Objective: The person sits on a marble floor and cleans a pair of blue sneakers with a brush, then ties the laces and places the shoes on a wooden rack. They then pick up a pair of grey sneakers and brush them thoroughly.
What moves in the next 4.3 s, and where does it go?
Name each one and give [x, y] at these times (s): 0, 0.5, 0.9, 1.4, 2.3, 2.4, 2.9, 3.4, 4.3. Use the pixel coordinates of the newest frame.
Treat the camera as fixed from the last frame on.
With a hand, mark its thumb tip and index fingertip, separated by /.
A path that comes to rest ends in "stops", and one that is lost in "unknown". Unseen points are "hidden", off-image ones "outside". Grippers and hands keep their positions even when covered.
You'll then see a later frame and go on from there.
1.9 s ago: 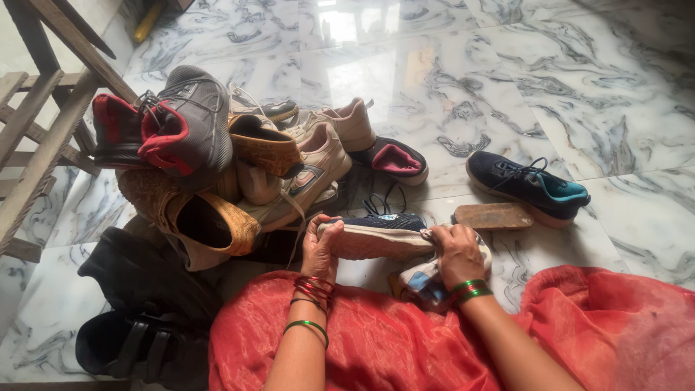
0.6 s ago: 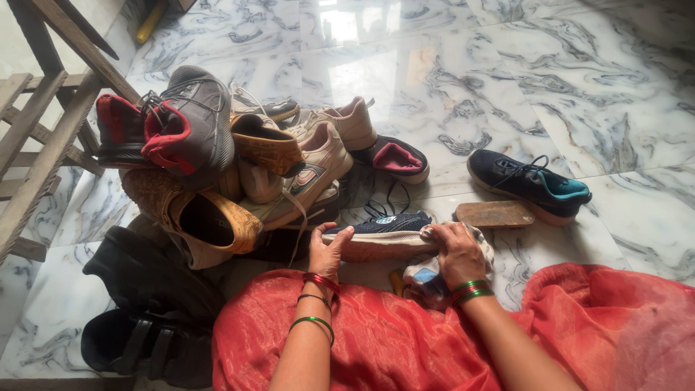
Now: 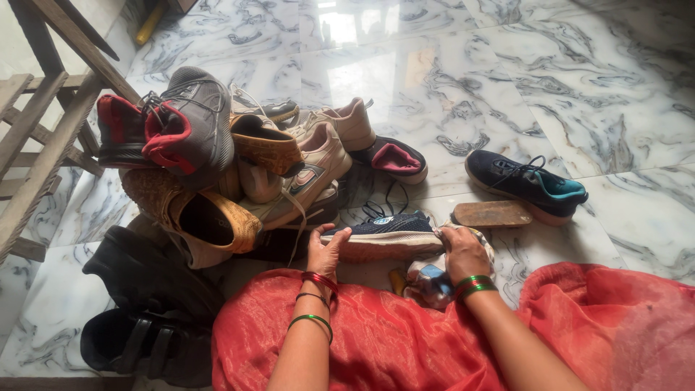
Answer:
left hand: [348, 231]/[333, 223] [352, 232]/[339, 225] [351, 232]/[339, 224] [350, 231]/[338, 224] [363, 237]/[337, 227] [364, 240]/[340, 230] [359, 237]/[344, 233] stops
right hand: [444, 237]/[440, 230] [462, 231]/[459, 225] [442, 244]/[430, 232] [448, 241]/[440, 227] [450, 238]/[447, 227] [451, 237]/[449, 227] [456, 230]/[456, 224] stops

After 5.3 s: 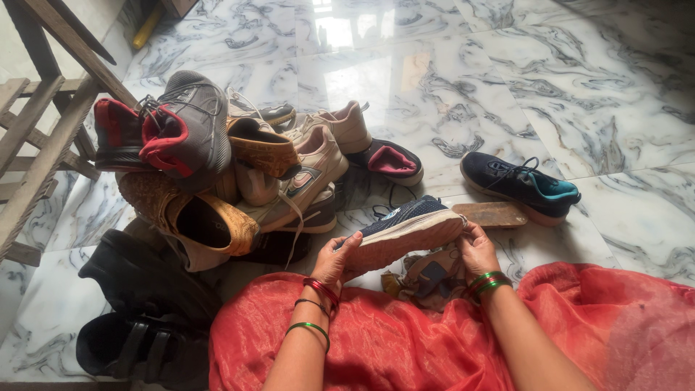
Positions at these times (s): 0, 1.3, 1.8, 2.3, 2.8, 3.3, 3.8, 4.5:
navy blue sneaker with teal lining: [403, 234] [407, 233] [405, 227] [399, 225] [379, 208] [386, 217] [407, 239] [408, 240]
white patterned cleaning cloth: [434, 274] [434, 272] [430, 272] [433, 270] [455, 268] [473, 276] stops
left hand: [357, 235]/[352, 238] [359, 233]/[368, 248] [361, 230]/[371, 247] [358, 230]/[370, 245] [366, 234]/[354, 231] [393, 252]/[354, 224] [409, 285]/[387, 239] [396, 230]/[397, 224]
right hand: [456, 233]/[455, 225] [455, 232]/[457, 225] [426, 244]/[423, 234] [410, 252]/[407, 247] [423, 267]/[431, 271] [435, 246]/[438, 236] [418, 247]/[430, 222] [408, 239]/[413, 232]

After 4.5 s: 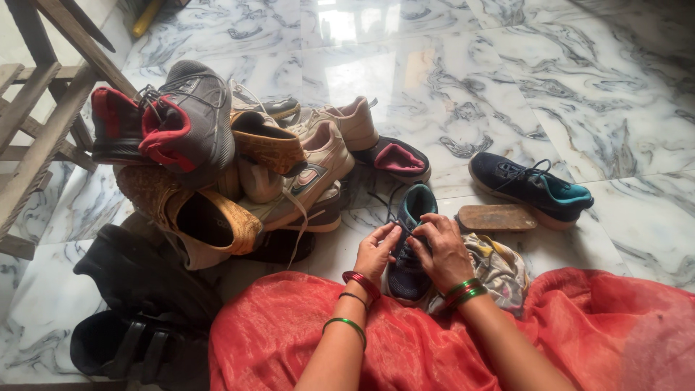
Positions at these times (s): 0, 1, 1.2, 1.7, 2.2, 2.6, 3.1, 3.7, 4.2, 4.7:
left hand: [398, 230]/[399, 225] [405, 190]/[408, 192] [404, 182]/[407, 183] [421, 166]/[423, 159] [435, 167]/[438, 154] [437, 170]/[432, 163] [441, 175]/[431, 147] [434, 166]/[425, 168] [434, 164]/[424, 172] [450, 168]/[428, 175]
right hand: [411, 241]/[416, 233] [449, 198]/[438, 202] [460, 190]/[448, 193] [475, 182]/[460, 176] [474, 171]/[462, 164] [466, 164]/[460, 153] [448, 177]/[443, 155] [442, 182]/[445, 146] [448, 179]/[439, 156] [454, 175]/[455, 165]

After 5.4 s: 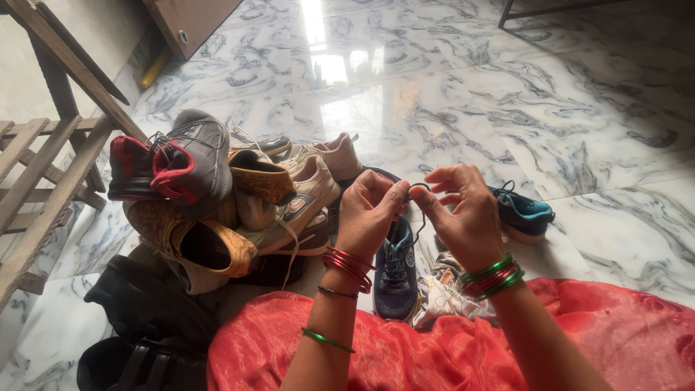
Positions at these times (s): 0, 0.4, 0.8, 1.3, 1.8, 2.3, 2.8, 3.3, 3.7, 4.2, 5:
left hand: [406, 184]/[397, 193] [401, 182]/[394, 192] [397, 177]/[390, 188] [388, 172]/[386, 180] [361, 169]/[359, 179] [334, 176]/[332, 185] [311, 184]/[310, 193] [278, 195]/[280, 204] [253, 205]/[255, 213] [234, 212]/[236, 221] [310, 224]/[292, 214]
right hand: [413, 193]/[429, 181] [410, 193]/[416, 186] [402, 202]/[411, 188] [410, 197]/[418, 186] [434, 189]/[439, 184] [458, 187]/[460, 184] [492, 187]/[490, 188] [513, 190]/[512, 190] [529, 192]/[528, 195] [544, 201]/[543, 206] [498, 217]/[511, 215]

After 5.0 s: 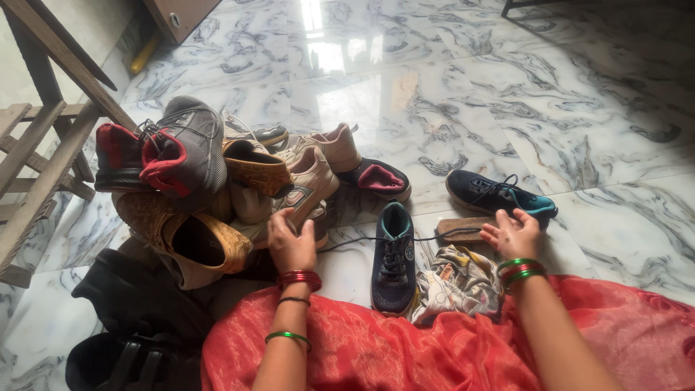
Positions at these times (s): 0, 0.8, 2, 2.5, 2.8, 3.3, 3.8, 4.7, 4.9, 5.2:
left hand: [310, 220]/[291, 210] [384, 245]/[385, 234] [362, 243]/[357, 244] [368, 238]/[368, 247] [374, 240]/[379, 245] [385, 239]/[390, 237] [393, 235]/[400, 240] [406, 248]/[403, 234] [404, 247]/[394, 227] [403, 241]/[396, 242]
right hand: [501, 213]/[514, 211] [407, 250]/[405, 237] [419, 245]/[421, 243] [450, 222]/[430, 240] [431, 229]/[416, 236] [440, 226]/[422, 232] [424, 234]/[411, 236] [414, 245]/[411, 240] [411, 247]/[406, 242] [409, 245]/[404, 235]

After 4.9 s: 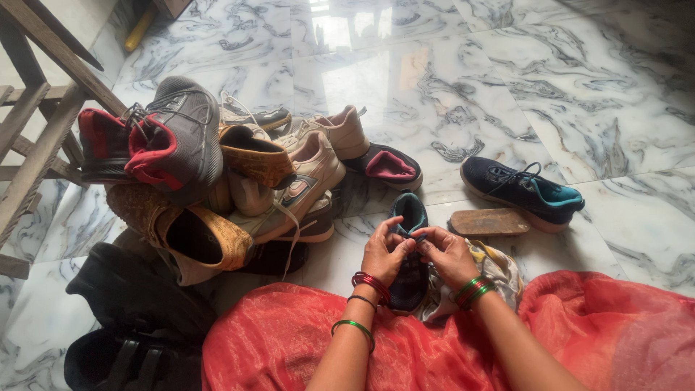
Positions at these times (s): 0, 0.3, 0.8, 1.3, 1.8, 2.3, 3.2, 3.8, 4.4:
left hand: [412, 243]/[402, 221] [411, 237]/[403, 237] [408, 229]/[396, 237] [411, 228]/[397, 233] [414, 229]/[402, 232] [413, 227]/[401, 230] [407, 219]/[395, 226] [388, 218]/[382, 225] [381, 222]/[374, 227]
right hand: [419, 243]/[413, 238] [418, 241]/[412, 230] [413, 246]/[415, 228] [417, 245]/[412, 232] [418, 244]/[412, 239] [416, 241]/[411, 238] [410, 244]/[420, 244] [432, 238]/[434, 243] [444, 239]/[442, 240]

